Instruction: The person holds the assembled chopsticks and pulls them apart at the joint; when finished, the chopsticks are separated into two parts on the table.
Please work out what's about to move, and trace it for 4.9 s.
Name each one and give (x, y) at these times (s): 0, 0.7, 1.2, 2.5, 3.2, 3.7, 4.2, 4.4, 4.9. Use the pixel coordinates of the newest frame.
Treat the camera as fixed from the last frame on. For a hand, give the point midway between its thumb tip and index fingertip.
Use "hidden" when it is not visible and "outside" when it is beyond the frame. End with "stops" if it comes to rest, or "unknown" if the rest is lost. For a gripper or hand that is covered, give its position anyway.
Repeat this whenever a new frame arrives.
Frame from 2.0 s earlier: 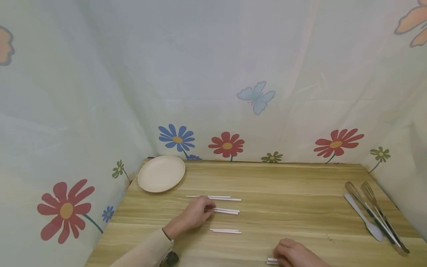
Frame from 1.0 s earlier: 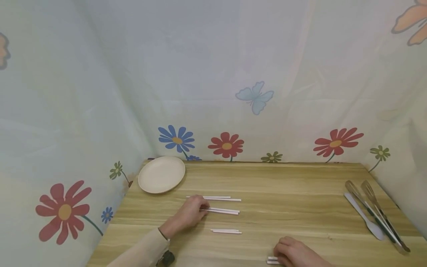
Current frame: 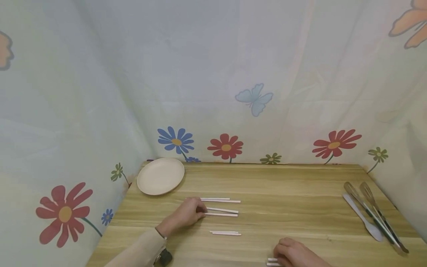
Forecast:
white chopstick tip half: (206, 208) (206, 208) (206, 208) (207, 209) (209, 208) (212, 206) (217, 205) (220, 206) (226, 208)
white chopstick handle half: (227, 211) (227, 211) (227, 211) (227, 211) (229, 209) (232, 207) (238, 207) (240, 208) (248, 211)
left hand: (203, 212) (202, 212) (202, 211) (203, 208) (205, 205) (207, 203) (212, 204) (214, 204) (219, 206)
right hand: (270, 255) (270, 256) (270, 257) (269, 258) (270, 259) (266, 248) (262, 233) (261, 226) (256, 216)

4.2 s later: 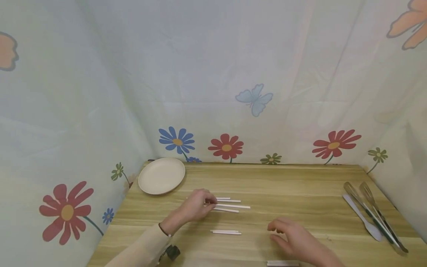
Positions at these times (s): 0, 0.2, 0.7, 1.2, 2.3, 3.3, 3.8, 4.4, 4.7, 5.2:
white chopstick tip half: (218, 205) (220, 205) (226, 207) (232, 208) (207, 197) (222, 205) (223, 208) (225, 214) (225, 217) (225, 221)
white chopstick handle half: (238, 206) (241, 207) (248, 210) (254, 211) (290, 199) (279, 209) (280, 215) (280, 226) (280, 231) (280, 239)
left hand: (213, 203) (215, 203) (219, 206) (225, 206) (204, 195) (217, 203) (219, 206) (219, 212) (220, 215) (220, 219)
right hand: (262, 232) (261, 225) (256, 215) (250, 209) (280, 197) (272, 207) (272, 214) (272, 225) (272, 229) (271, 237)

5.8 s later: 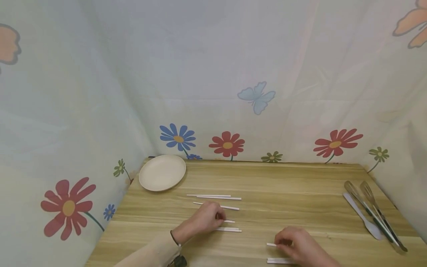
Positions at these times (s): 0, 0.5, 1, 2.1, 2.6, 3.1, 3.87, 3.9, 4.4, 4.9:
white chopstick handle half: (279, 245) (279, 249) (280, 250) (281, 251) (281, 250) (280, 251) (280, 254) stops
left hand: (220, 218) (219, 219) (220, 221) (220, 223) (220, 224) (215, 212) (210, 204) stops
right hand: (270, 243) (270, 246) (271, 248) (272, 248) (272, 248) (271, 248) (272, 251) stops

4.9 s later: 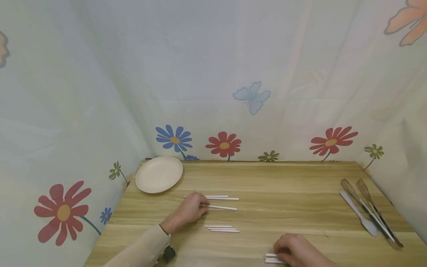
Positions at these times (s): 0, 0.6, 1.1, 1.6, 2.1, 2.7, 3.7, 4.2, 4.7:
white chopstick tip half: (204, 205) (205, 208) (205, 208) (205, 208) (205, 207) (207, 205) (212, 205) (214, 206) (217, 207)
white chopstick handle half: (225, 208) (225, 205) (225, 207) (225, 207) (225, 205) (227, 204) (232, 204) (235, 206) (238, 208)
right hand: (269, 252) (269, 253) (268, 254) (269, 254) (268, 253) (269, 254) (264, 233) (260, 222) (255, 216)

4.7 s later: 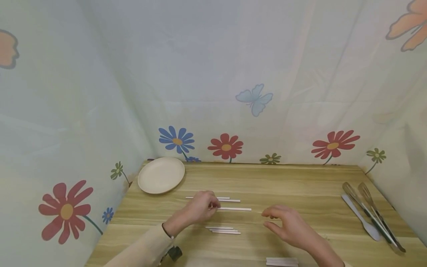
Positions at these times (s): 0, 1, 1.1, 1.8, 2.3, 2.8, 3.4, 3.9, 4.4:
white chopstick tip half: (219, 208) (223, 210) (223, 210) (228, 212) (229, 213) (230, 213) (212, 204) (214, 209) (216, 213)
white chopstick handle half: (240, 209) (244, 212) (244, 212) (249, 213) (250, 215) (252, 214) (275, 205) (275, 210) (275, 216)
left hand: (214, 206) (218, 208) (219, 208) (222, 210) (224, 211) (226, 210) (207, 201) (210, 206) (212, 210)
right hand: (257, 218) (250, 213) (249, 213) (246, 214) (246, 215) (250, 210) (276, 204) (273, 209) (273, 215)

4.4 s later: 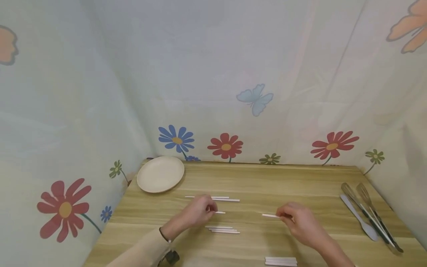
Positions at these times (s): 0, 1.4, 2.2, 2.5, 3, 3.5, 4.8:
white chopstick tip half: (216, 212) (217, 218) (218, 220) (218, 222) stops
white chopstick handle half: (274, 216) (279, 231) (279, 239) (278, 239) (279, 242) (279, 244) (279, 247)
left hand: (211, 210) (213, 215) (213, 219) (214, 220) stops
right hand: (272, 215) (275, 229) (275, 236) (275, 238) (275, 240) (275, 242) (274, 245)

